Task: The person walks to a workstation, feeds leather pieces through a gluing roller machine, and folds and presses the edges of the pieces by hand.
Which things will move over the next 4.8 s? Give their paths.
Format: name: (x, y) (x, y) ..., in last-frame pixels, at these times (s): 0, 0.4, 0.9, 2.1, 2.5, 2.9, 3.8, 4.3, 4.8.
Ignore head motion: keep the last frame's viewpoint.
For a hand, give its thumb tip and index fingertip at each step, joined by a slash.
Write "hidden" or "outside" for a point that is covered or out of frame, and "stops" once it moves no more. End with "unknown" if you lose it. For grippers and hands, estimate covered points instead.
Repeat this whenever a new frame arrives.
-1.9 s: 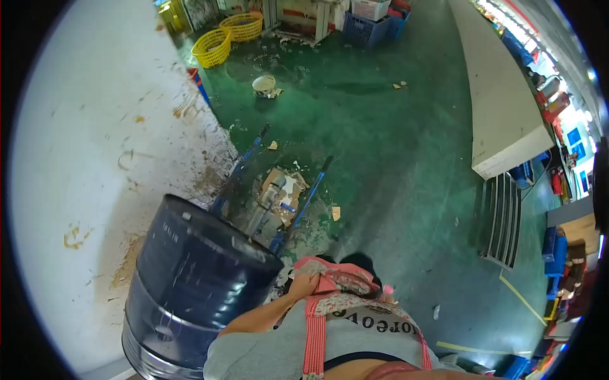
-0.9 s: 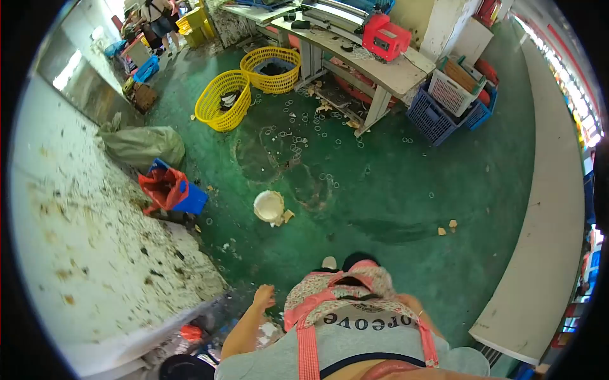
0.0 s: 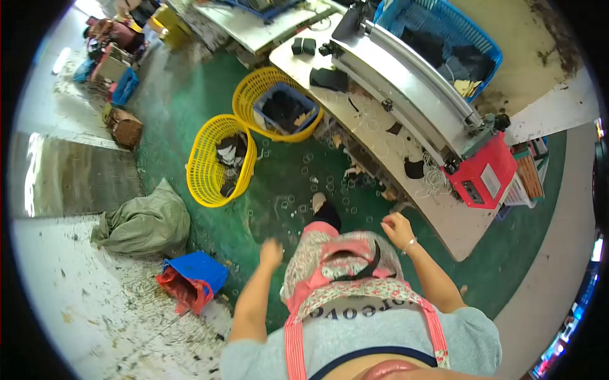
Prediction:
stack of black leather pieces: (328, 80) (331, 80) (331, 94) (328, 76) (319, 71) (323, 70) (323, 71) (318, 77) (306, 82)
left hand: (284, 247)/(280, 247) (323, 75)/(316, 65) (326, 87)/(323, 75) (334, 63)/(334, 62) (330, 53)/(327, 52) (327, 56)/(329, 56) (331, 55)/(328, 55) (322, 56)/(320, 58) (303, 59)/(298, 61)
right hand: (383, 226)/(385, 223) (347, 127)/(348, 129) (334, 89)/(337, 90) (340, 64)/(343, 62) (347, 58)/(349, 55) (339, 56)/(341, 52) (328, 61)/(337, 55) (337, 59)/(345, 59) (310, 60)/(310, 57)

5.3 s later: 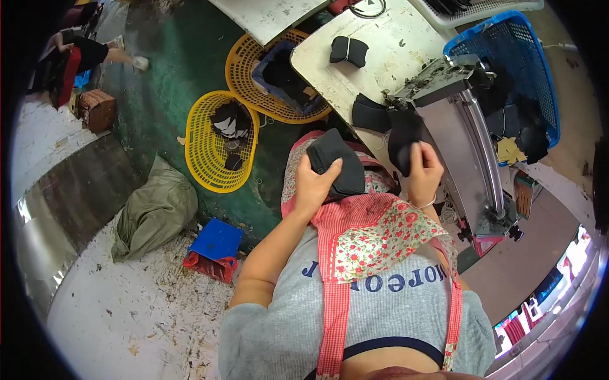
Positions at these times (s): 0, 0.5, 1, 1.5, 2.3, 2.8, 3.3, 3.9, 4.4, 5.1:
stack of black leather pieces: (338, 163) (346, 167) (358, 173) (360, 174) (374, 168) (387, 174) (390, 180) (389, 180) (403, 175) (420, 185)
left hand: (343, 162)/(333, 151) (350, 166)/(343, 156) (362, 176)/(351, 157) (364, 176)/(357, 163) (382, 168)/(374, 156) (392, 177)/(386, 163) (395, 188)/(392, 169) (392, 186)/(387, 171) (401, 181)/(401, 171) (395, 183)/(391, 180)
right hand: (404, 148)/(403, 144) (391, 152)/(389, 150) (373, 175)/(376, 167) (380, 179)/(380, 170) (422, 170)/(421, 169) (423, 184)/(422, 180) (398, 194)/(403, 183) (397, 194)/(403, 180) (412, 186)/(413, 177) (440, 195)/(440, 197)

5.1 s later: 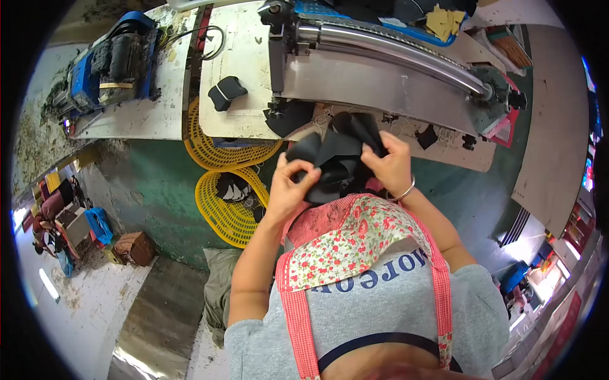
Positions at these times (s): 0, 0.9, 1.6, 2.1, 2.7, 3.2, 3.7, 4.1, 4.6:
stack of black leather pieces: (340, 155) (368, 145) (364, 92) (370, 78) (377, 80) (370, 76) (365, 77) (372, 77) (375, 76)
left hand: (314, 173)/(310, 173) (351, 141)/(349, 126) (356, 33)/(354, 19) (366, 21)/(362, 16) (360, 25)/(362, 27) (360, 29)/(363, 29) (364, 27)/(367, 27) stops
right hand: (368, 146)/(374, 146) (381, 144)/(365, 136) (378, 91)/(379, 87) (380, 82)/(385, 79) (385, 78)/(389, 81) (379, 76)/(385, 80) (379, 82)/(385, 83) (382, 78)/(387, 79) (385, 79)/(391, 79)

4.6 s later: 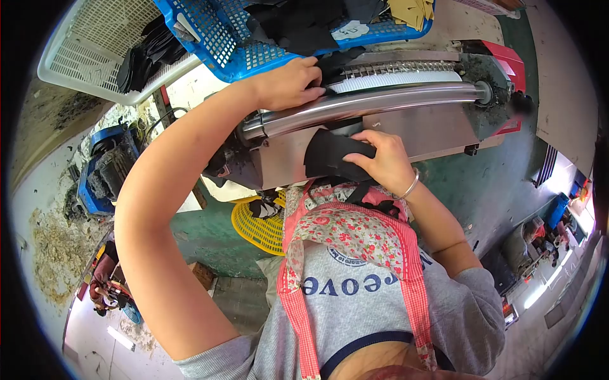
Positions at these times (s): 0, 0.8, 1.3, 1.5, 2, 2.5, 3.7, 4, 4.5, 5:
stack of black leather pieces: (336, 157) (337, 150) (340, 149) (328, 68) (337, 58) (160, 183) (244, 189) stops
second stack of black leather pieces: (322, 178) (322, 178) (322, 178) (322, 178) (322, 178) (321, 173) (315, 230) stops
left hand: (310, 90)/(317, 82) (314, 87)/(325, 83) (310, 90)/(322, 85) (312, 70)/(324, 64) (315, 83)/(318, 69) (186, 203)/(179, 195) (323, 233)/(323, 221) (316, 226)/(313, 217) (316, 235)/(316, 224) (315, 234)/(311, 225)
right hand: (349, 150)/(358, 140) (350, 146)/(361, 139) (349, 151)/(356, 134) (349, 156)/(358, 138) (345, 193)/(344, 188) (318, 166)/(312, 160) (334, 229)/(330, 225) (331, 231)/(327, 220) (346, 209)/(348, 210) (360, 193)/(362, 193)

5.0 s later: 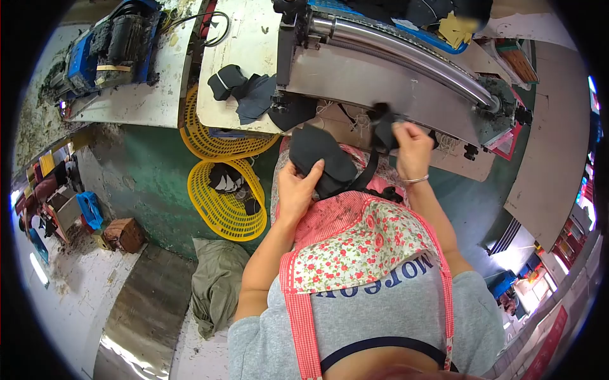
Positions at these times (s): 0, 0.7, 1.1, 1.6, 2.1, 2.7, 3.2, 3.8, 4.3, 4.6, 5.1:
second stack of black leather pieces: (322, 160) (321, 154) (319, 154) (309, 157) (315, 157) (318, 145) (320, 146) (323, 147) (320, 146) (320, 144) (301, 152)
left hand: (325, 161)/(320, 153) (327, 165)/(322, 158) (328, 163)/(322, 157) (316, 160)/(313, 155) (322, 165)/(319, 159) (325, 156)/(322, 151) (325, 157)/(324, 155) (314, 155)/(290, 132) (331, 163)/(327, 162) (335, 163)/(329, 161) (305, 159)/(300, 159)
right hand: (390, 130)/(389, 132) (344, 162)/(344, 151) (336, 174)/(336, 152) (354, 147)/(358, 135) (339, 165)/(336, 156) (340, 152)/(339, 144) (340, 160)/(346, 142) (352, 141)/(352, 140) (345, 161)/(339, 147) (344, 167)/(340, 150) (394, 124)/(395, 122)

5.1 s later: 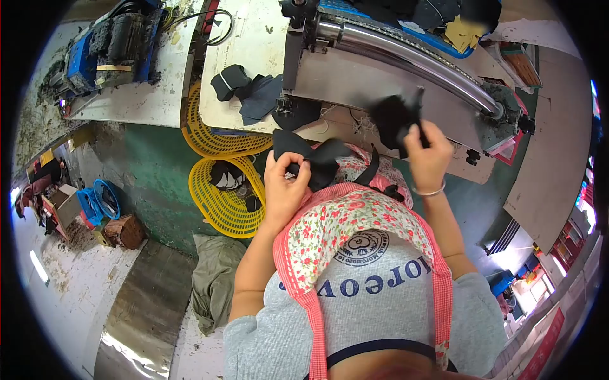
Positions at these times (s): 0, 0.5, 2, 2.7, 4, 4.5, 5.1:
second stack of black leather pieces: (306, 158) (324, 156) (310, 150) (360, 129) (386, 107) (386, 129) (384, 134)
left hand: (311, 165)/(305, 165) (330, 170)/(298, 129) (313, 167)/(300, 156) (298, 157)/(296, 149) (415, 43)/(413, 26) (385, 136)/(382, 121) (384, 133)/(381, 118)
right hand: (401, 133)/(401, 130) (337, 175)/(340, 155) (327, 158)/(327, 149) (376, 135)/(378, 132) (402, 98)/(405, 91) (431, 50)/(443, 47) (395, 139)/(394, 116)

